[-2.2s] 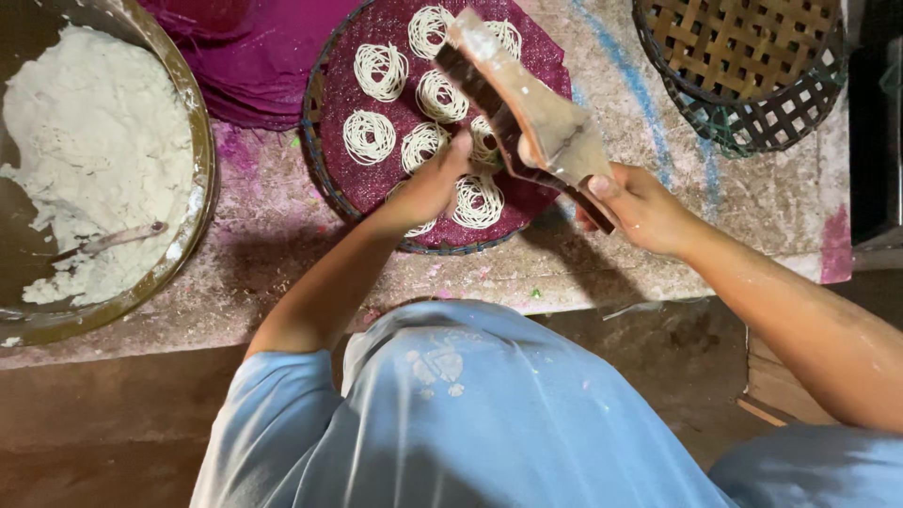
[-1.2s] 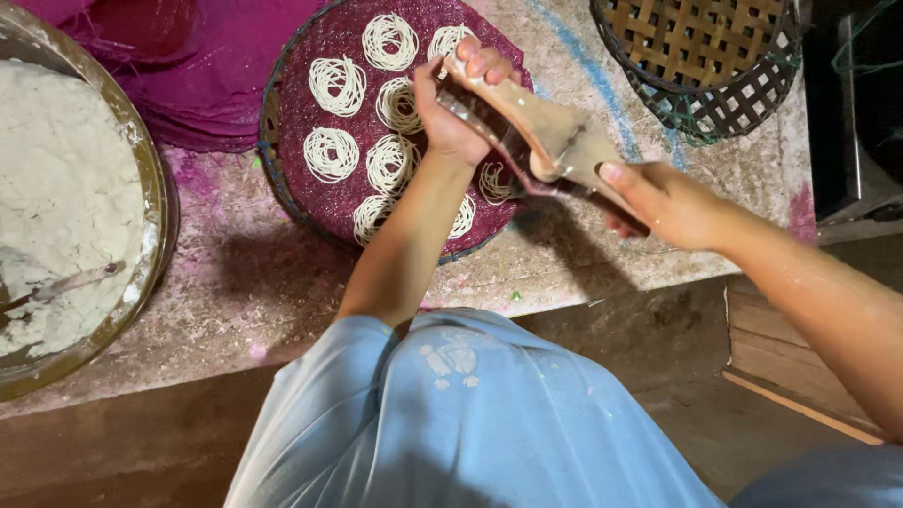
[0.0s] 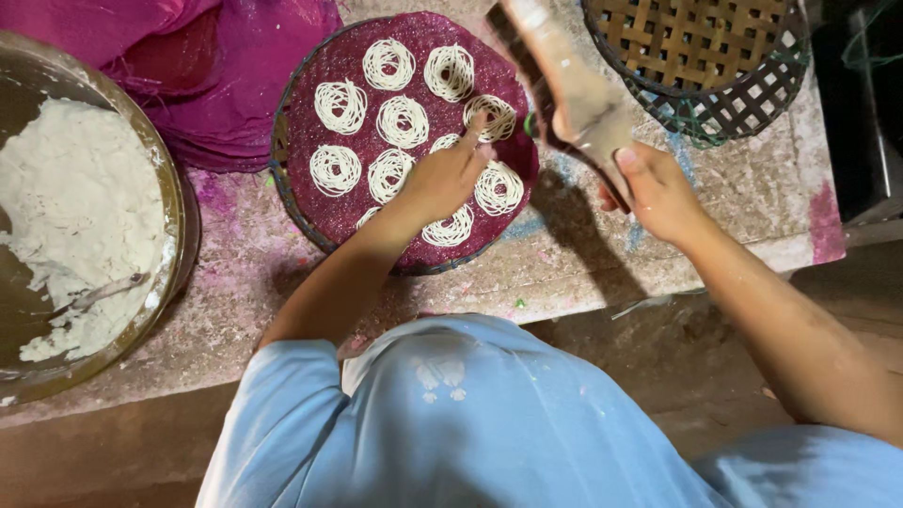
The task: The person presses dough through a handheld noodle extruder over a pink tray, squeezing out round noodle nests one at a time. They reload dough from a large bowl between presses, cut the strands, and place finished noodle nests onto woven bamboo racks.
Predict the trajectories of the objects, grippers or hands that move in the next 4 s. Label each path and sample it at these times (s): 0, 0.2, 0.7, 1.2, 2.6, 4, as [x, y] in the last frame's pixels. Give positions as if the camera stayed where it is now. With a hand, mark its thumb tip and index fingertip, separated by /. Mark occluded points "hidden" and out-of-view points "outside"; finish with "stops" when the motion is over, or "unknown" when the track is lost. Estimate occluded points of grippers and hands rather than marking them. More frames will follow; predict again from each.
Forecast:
wooden handheld noodle press: [578, 110] [606, 119] [657, 165] [678, 177] [680, 193] [567, 150]
round bright pink mesh sheet: hidden hidden outside outside [395, 78] [390, 147]
left hand: [486, 144]/[481, 116] [469, 181]/[486, 142] [267, 17]/outside outside [388, 157]/[389, 148] [412, 223]/[412, 175]
right hand: [624, 152]/[604, 179] [650, 167]/[600, 185] [678, 220]/[622, 194] [687, 235]/[647, 201] [697, 252]/[632, 214] [629, 212]/[553, 198]

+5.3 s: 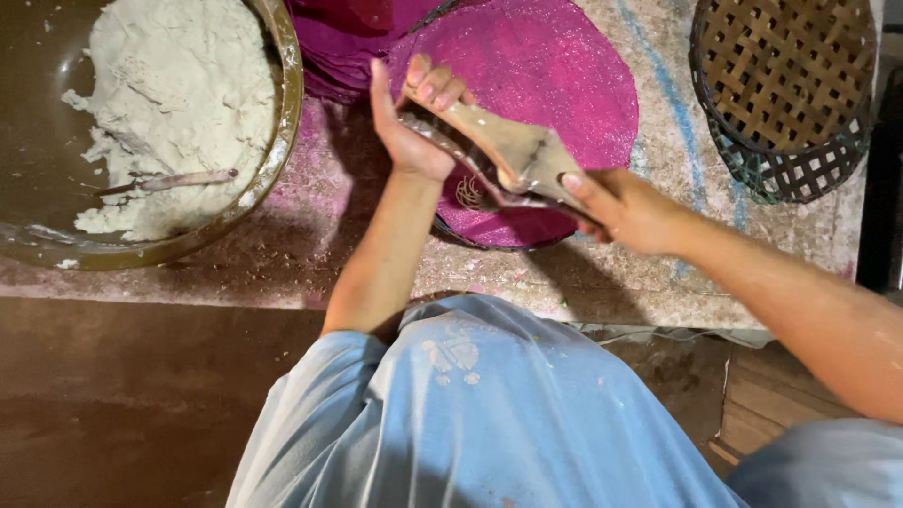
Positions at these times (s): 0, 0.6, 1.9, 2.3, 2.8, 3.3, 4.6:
wooden handheld noodle press: [519, 162] [524, 132] [456, 93] [454, 78] [484, 65] [514, 37] outside
left hand: [366, 59]/[410, 85] [382, 34]/[422, 55] outside/[347, 20] outside/[347, 11] outside [446, 73]/[425, 27] outside
right hand: [564, 174]/[571, 214] [576, 154]/[584, 190] [519, 101]/[523, 127] [519, 90]/[520, 112] [539, 75]/[549, 103] [550, 59]/[551, 87] [101, 90]/[80, 74]

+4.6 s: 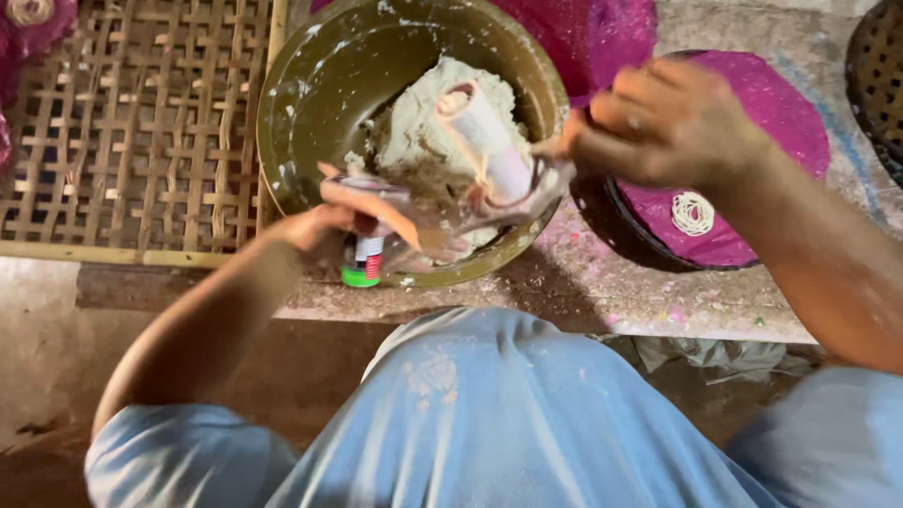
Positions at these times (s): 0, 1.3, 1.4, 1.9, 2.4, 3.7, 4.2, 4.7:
wooden handheld noodle press: [444, 198] [291, 142] [293, 142] [288, 123] [383, 154] [367, 132] [385, 126] [337, 83]
thin dough spatula: hidden hidden hidden [445, 234] [438, 167] [427, 149] [417, 148] [414, 168]
left hand: [350, 224]/[390, 223] [327, 168]/[302, 141] [330, 174]/[299, 142] [321, 142]/[307, 125] [412, 182]/[402, 115] [375, 153]/[374, 84] [388, 144]/[388, 87] [362, 100]/[348, 64]
right hand: [573, 142]/[578, 132] [431, 198]/[435, 196] [447, 219]/[450, 216] [481, 236]/[456, 222] [489, 179]/[477, 174] [493, 158]/[476, 141] [472, 159]/[461, 138] [452, 193]/[434, 152]

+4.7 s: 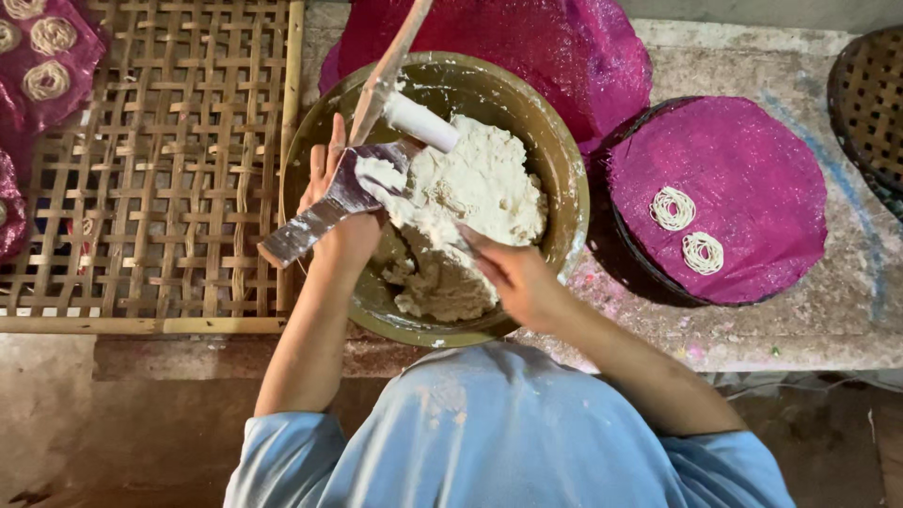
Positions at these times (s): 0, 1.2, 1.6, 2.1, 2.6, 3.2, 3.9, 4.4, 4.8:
wooden handheld noodle press: [364, 158] [705, 325] [807, 310] outside [849, 223] [833, 226] [774, 167] [781, 160] [760, 161]
round bright pink mesh sheet: [717, 199] [717, 199] [717, 199] [719, 197] [727, 205] [755, 199] stops
round dark woven tray: [710, 202] [710, 202] [710, 202] [708, 201] [715, 213] [737, 209] stops
thin dough spatula: [437, 230] hidden [434, 271] stops
left hand: [387, 172]/[374, 140] [668, 346]/[675, 314] [809, 343]/[820, 313] [691, 130]/[672, 120] [644, 229]/[625, 206] [756, 145]/[788, 125] [681, 89]/[703, 94] [691, 77]/[727, 78] [662, 148]/[668, 164]
right hand: [480, 258]/[461, 219] [819, 361]/[870, 317] outside outside/[862, 279] outside/[824, 268] outside/[806, 287] [830, 205]/[801, 246] [830, 192]/[810, 225] [821, 190]/[793, 212]

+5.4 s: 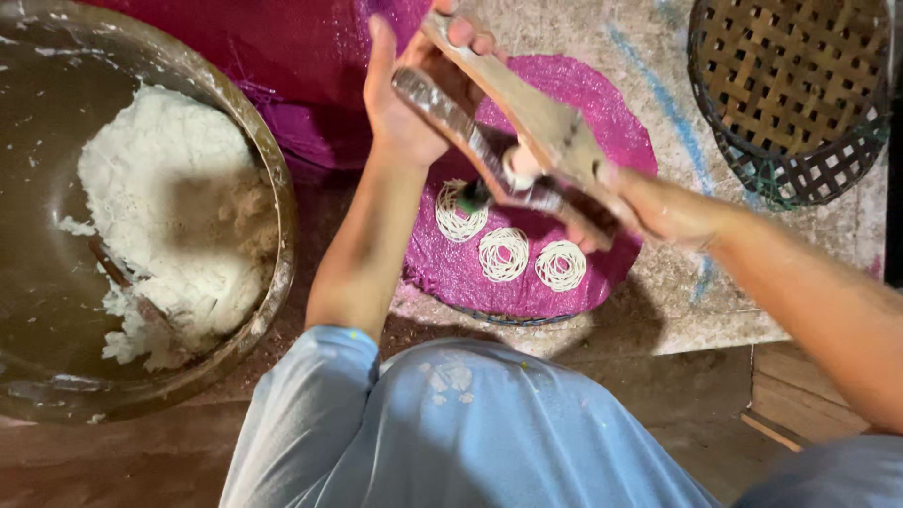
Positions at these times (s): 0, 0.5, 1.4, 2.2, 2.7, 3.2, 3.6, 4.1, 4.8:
wooden handheld noodle press: [536, 155] [519, 95] [527, 73] [563, 159] [557, 154] [576, 142] [592, 123] [631, 207] [617, 195]
left hand: [366, 25]/[442, 20] outside [436, 17]/[488, 60] [425, 32]/[463, 68] [417, 22]/[459, 60] [463, 36]/[510, 52] [515, 103]/[522, 104] [527, 66]/[558, 108] [522, 62]/[548, 106]
right hand: [600, 166]/[569, 220] [563, 117]/[578, 169] [569, 92]/[572, 131] [618, 188]/[615, 233] [608, 179]/[605, 215] [628, 169]/[627, 203] [632, 163]/[629, 194] [675, 233]/[657, 270] [667, 222]/[654, 235]

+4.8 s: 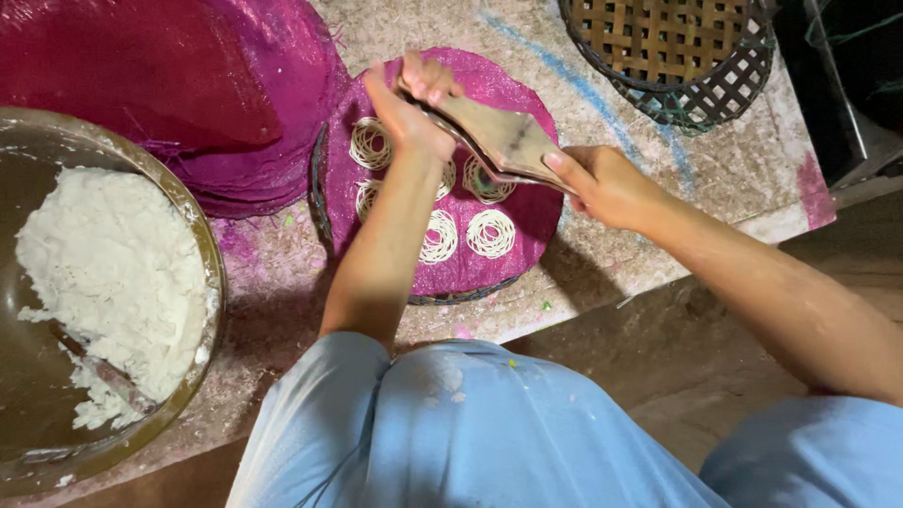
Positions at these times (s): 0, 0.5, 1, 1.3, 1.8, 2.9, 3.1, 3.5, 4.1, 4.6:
wooden handheld noodle press: [502, 141] [527, 127] [555, 103] [367, 301] outside outside outside outside outside outside
thin dough spatula: [104, 370] [104, 370] [104, 370] hidden hidden [135, 324] [39, 287] [48, 290] [149, 284] [43, 279]
left hand: [376, 46]/[409, 77] [456, 70]/[503, 96] [466, 157]/[461, 123] [408, 312]/[436, 261] outside outside outside outside outside outside
right hand: [554, 153]/[558, 172] [577, 143]/[577, 163] [588, 164]/[585, 168] [470, 359]/[477, 267] outside [112, 345]/[121, 327] [43, 339]/[6, 303] [33, 343]/outside [138, 316]/[127, 296] [38, 341]/[1, 309]

